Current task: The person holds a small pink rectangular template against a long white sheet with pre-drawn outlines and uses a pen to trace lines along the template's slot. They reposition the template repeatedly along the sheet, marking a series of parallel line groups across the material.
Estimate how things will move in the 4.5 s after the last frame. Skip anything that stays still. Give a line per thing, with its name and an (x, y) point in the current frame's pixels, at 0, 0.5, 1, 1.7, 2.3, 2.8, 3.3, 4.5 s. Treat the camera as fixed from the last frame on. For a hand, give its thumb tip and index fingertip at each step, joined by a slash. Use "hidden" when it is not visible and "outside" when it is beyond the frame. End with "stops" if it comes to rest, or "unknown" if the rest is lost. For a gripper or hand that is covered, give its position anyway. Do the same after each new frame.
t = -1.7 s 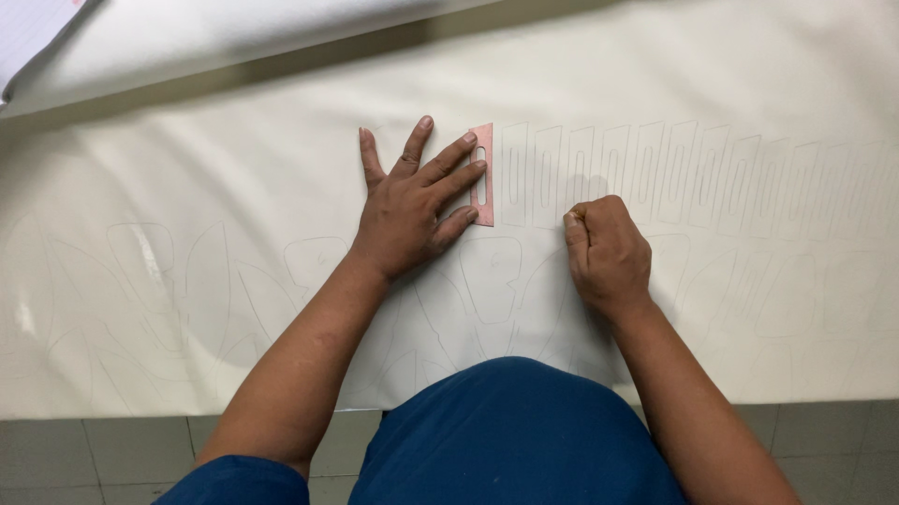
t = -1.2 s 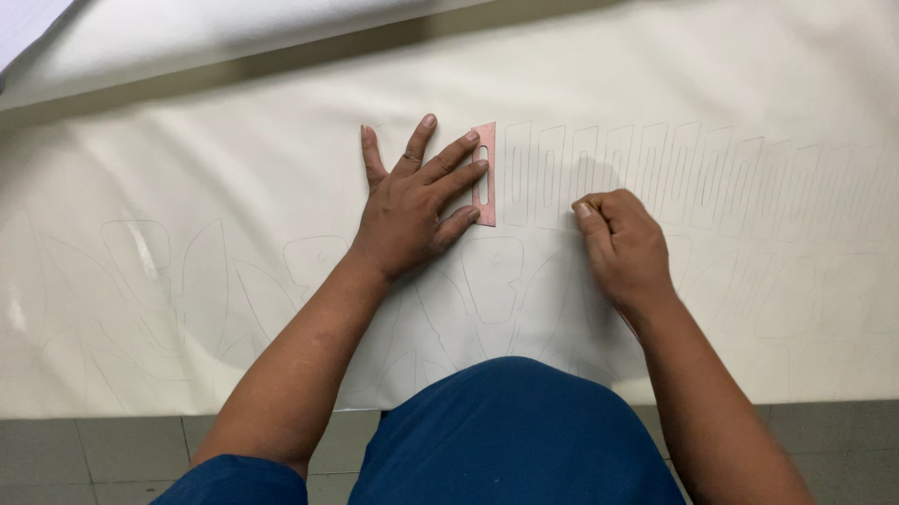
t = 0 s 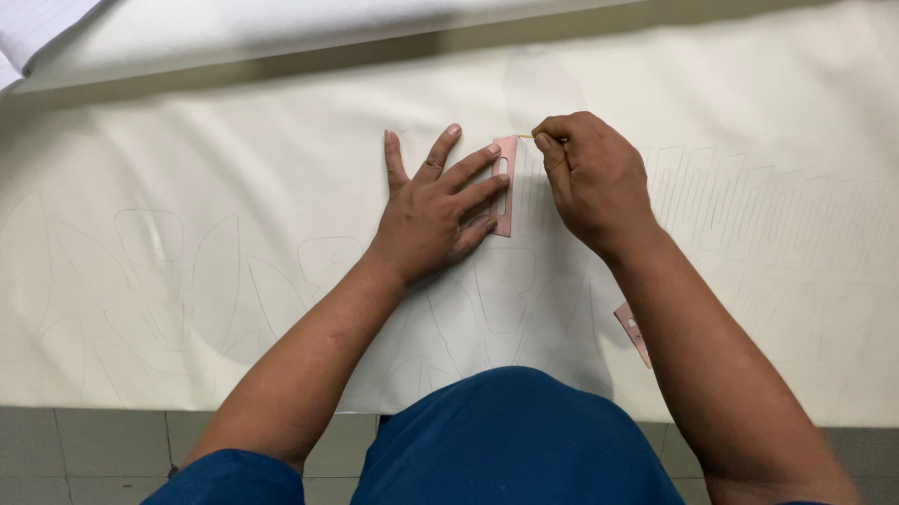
thin yellow pen: (534, 136) (531, 243) (514, 243) (515, 166) (520, 159) (532, 164) (525, 184) hidden
left hand: (495, 227)/(504, 182) (496, 221)/(505, 181) (483, 216)/(497, 199) (507, 230)/(498, 149) (504, 233)/(499, 183) (504, 232)/(493, 185) (504, 231)/(496, 182) (470, 227)/(469, 179)
right hand: (541, 135)/(544, 134) (535, 254)/(535, 250) (517, 254)/(516, 247) (521, 176)/(519, 172) (521, 157)/(525, 156) (532, 166)/(534, 164) (524, 184)/(531, 183) outside

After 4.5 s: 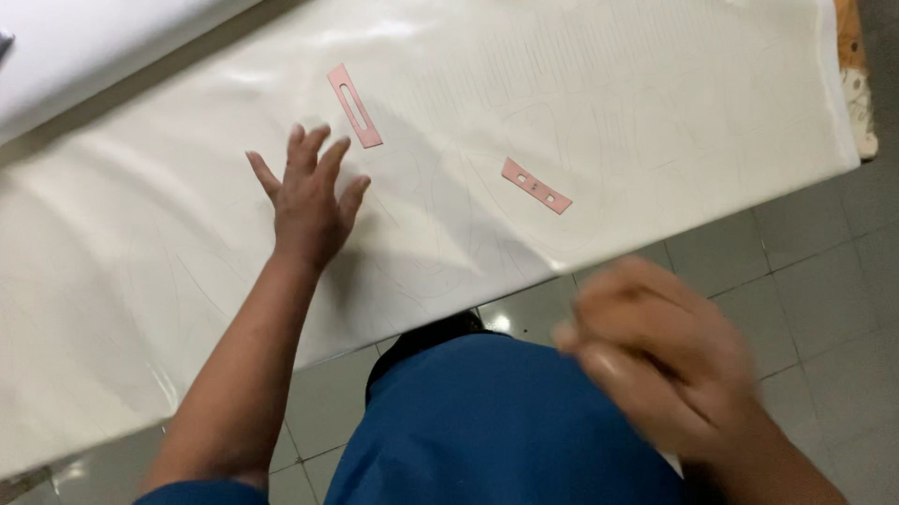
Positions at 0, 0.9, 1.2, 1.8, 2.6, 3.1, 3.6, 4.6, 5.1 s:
pink template with long slot: (354, 107) (354, 107) (354, 107) (347, 117) (354, 131) (346, 128) stops
thin yellow pen: hidden hidden hidden hidden hidden hidden hidden (463, 129) (403, 86)
left hand: (372, 176)/(351, 133) outside outside (365, 188)/(355, 152) (386, 187)/(371, 139) stops
right hand: (595, 356)/(583, 354) (541, 216)/(556, 208) (526, 218)/(533, 210) (383, 158)/(379, 129) (416, 178)/(391, 157) (419, 169)/(406, 149) (418, 169)/(405, 148) (459, 105)/(452, 132) (407, 80)/(398, 83)

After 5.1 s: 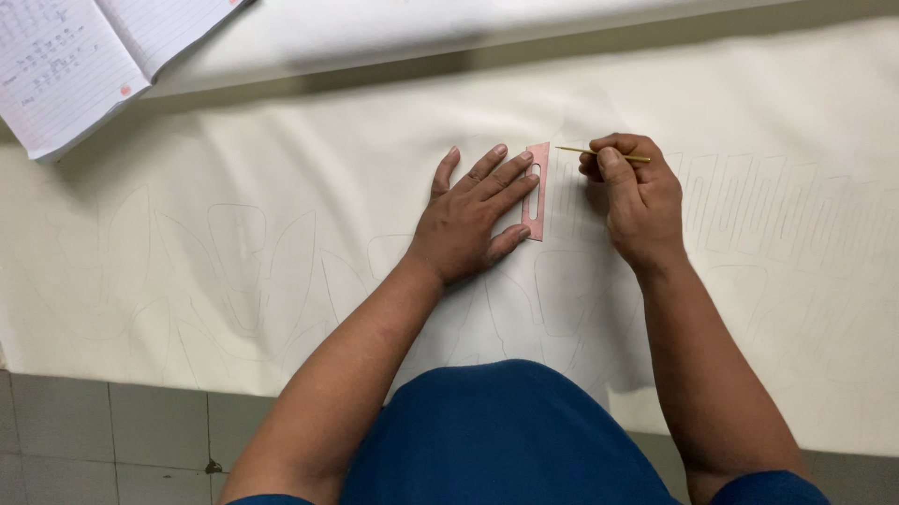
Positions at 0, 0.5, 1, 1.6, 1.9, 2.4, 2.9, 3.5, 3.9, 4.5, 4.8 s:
pink template with long slot: (535, 191) (533, 189) (530, 190) (525, 193) (524, 195) (521, 193) (516, 193) (518, 192) (520, 192) (517, 194) (515, 198)
thin yellow pen: (601, 153) (573, 141) (579, 143) (565, 247) (554, 248) (545, 226) (578, 175) (564, 150) (565, 188) (560, 169) (627, 176)
left hand: (523, 231)/(535, 178) (528, 233)/(535, 180) (532, 233)/(540, 183) (527, 233)/(531, 206) (523, 223)/(531, 205) (539, 239)/(533, 204) (541, 235)/(539, 177) (543, 237)/(536, 190) (541, 237)/(528, 205) (542, 233)/(529, 202) (532, 228)/(544, 191)
right hand: (611, 152)/(596, 145) (575, 136)/(565, 134) (574, 139)/(578, 139) (567, 251)/(569, 250) (554, 255)/(554, 250) (546, 231)/(550, 224) (568, 170)/(571, 168) (558, 149)/(566, 146) (558, 189)/(562, 188) (558, 167)/(564, 166) (612, 178)/(601, 188)

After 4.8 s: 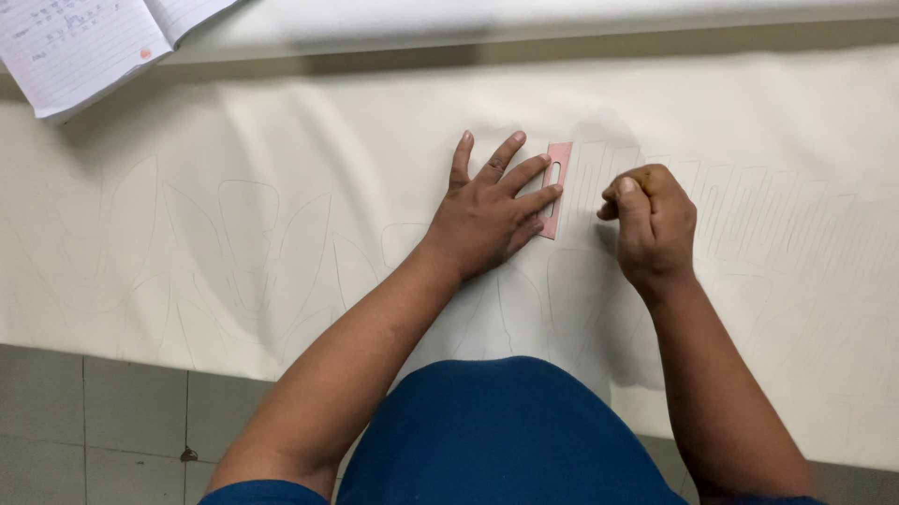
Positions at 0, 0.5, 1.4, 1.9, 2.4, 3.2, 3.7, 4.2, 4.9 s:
pink template with long slot: (553, 189) (520, 185) (522, 187) (524, 185) (524, 185) (529, 176) (534, 176) (533, 176) (534, 184)
thin yellow pen: (639, 182) (628, 193) (608, 213) (540, 240) (549, 242) (558, 149) (552, 139) (547, 129) (568, 142)
left hand: (540, 228)/(554, 192) (509, 223)/(522, 186) (501, 211)/(523, 185) (513, 219)/(523, 189) (514, 221)/(524, 190) (537, 221)/(528, 192) (544, 234)/(549, 216) (530, 224)/(532, 194) (520, 214)/(524, 187)
right hand: (624, 183)/(612, 192) (597, 215)/(594, 213) (602, 210)/(592, 212) (540, 246)/(535, 238) (551, 252)/(551, 245) (556, 152)/(558, 152) (528, 206)/(529, 202) (543, 128)/(548, 124) (566, 142)/(571, 141)

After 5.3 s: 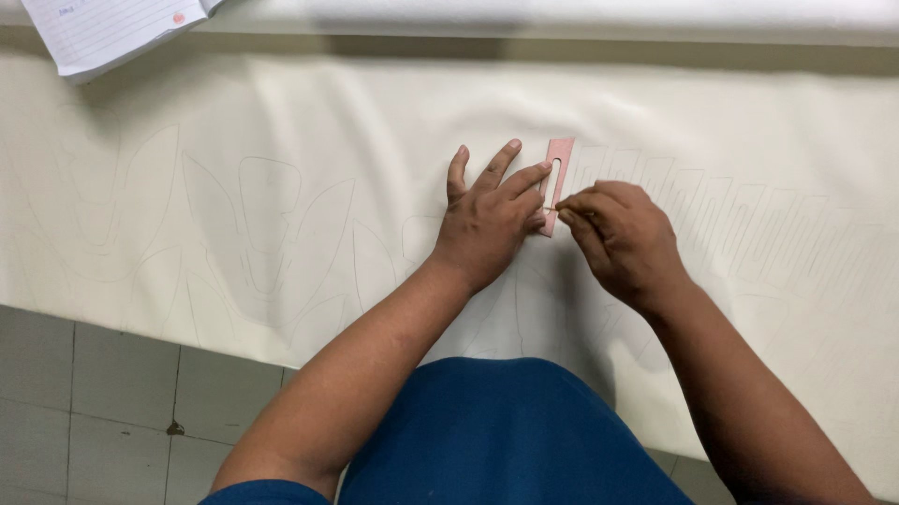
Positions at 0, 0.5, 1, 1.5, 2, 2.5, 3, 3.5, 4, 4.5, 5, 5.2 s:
pink template with long slot: (553, 185) (554, 186) (520, 181) stops
thin yellow pen: (566, 210) (577, 159) (607, 203) hidden hidden hidden (571, 132) (568, 131) (541, 238) (534, 240) (524, 219) (535, 177)
left hand: (544, 223)/(533, 211) (546, 221)/(543, 195) (510, 220)/(526, 190) (507, 218)/(519, 185) (508, 219)/(519, 184) (511, 219)/(520, 185) (512, 221)/(524, 184) (513, 221)/(527, 183) (513, 217)/(524, 183) (500, 212)/(517, 194) (520, 229)/(517, 194) (521, 228)/(522, 166)
right hand: (566, 210)/(571, 206) (582, 155)/(587, 154) (605, 205)/(598, 193) (550, 235)/(545, 215) (551, 240)/(546, 209) (611, 171)/(597, 161) (572, 131)/(564, 128) (563, 129)/(567, 130) (543, 248)/(541, 241) (537, 250)/(531, 240) (527, 224)/(527, 216) (534, 185)/(536, 179)

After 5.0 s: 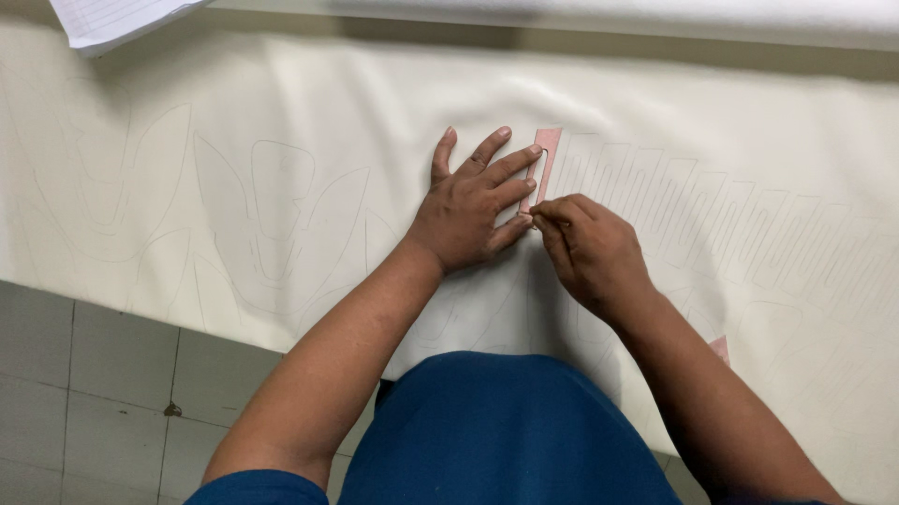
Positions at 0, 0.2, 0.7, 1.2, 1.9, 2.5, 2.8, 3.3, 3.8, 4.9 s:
pink template with long slot: (539, 178) (538, 177) (541, 176) (542, 180) (540, 179) (540, 176) (504, 163) stops
thin yellow pen: (537, 215) (550, 172) (560, 163) (576, 138) (554, 198) (603, 173) (613, 205) (603, 203) hidden hidden
left hand: (531, 225)/(530, 189) (532, 224)/(536, 161) (533, 224)/(533, 190) (535, 221)/(533, 185) (533, 219)/(526, 193) (527, 213)/(547, 184) (493, 202)/(508, 169) (497, 200)/(507, 153) stops
right hand: (540, 220)/(540, 212) (550, 181)/(552, 175) (554, 162)/(559, 157) (572, 135)/(574, 134) (553, 201)/(558, 196) (604, 171)/(599, 177) (605, 206)/(606, 211) (598, 200)/(602, 207) (600, 200)/(603, 207) (521, 232)/(515, 206)

